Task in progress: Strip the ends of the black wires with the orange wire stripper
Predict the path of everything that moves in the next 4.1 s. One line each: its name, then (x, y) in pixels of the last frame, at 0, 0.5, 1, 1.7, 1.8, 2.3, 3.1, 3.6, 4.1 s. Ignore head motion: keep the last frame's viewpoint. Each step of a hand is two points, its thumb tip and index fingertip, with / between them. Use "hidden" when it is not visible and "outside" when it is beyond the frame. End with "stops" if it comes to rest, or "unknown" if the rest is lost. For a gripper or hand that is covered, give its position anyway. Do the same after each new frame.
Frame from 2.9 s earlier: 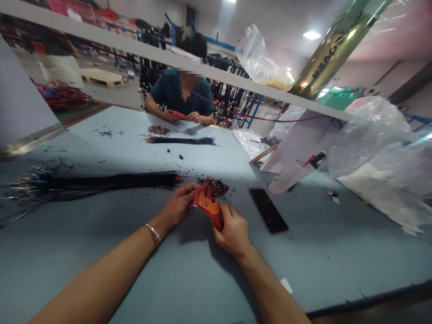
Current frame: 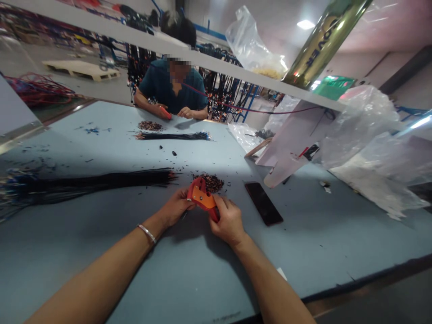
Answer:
orange wire stripper: (204, 199) (205, 195) (213, 193) (217, 199) (216, 200) stops
left hand: (205, 200)/(197, 204) (204, 196)/(199, 198) (198, 184)/(195, 188) (196, 184)/(195, 186) (196, 184)/(194, 186) (199, 186)/(197, 189) stops
right hand: (213, 213)/(211, 195) (213, 210)/(210, 200) (210, 213)/(205, 205) (217, 218)/(207, 206) (220, 216)/(206, 208) (218, 221)/(205, 210) (214, 223)/(204, 212) stops

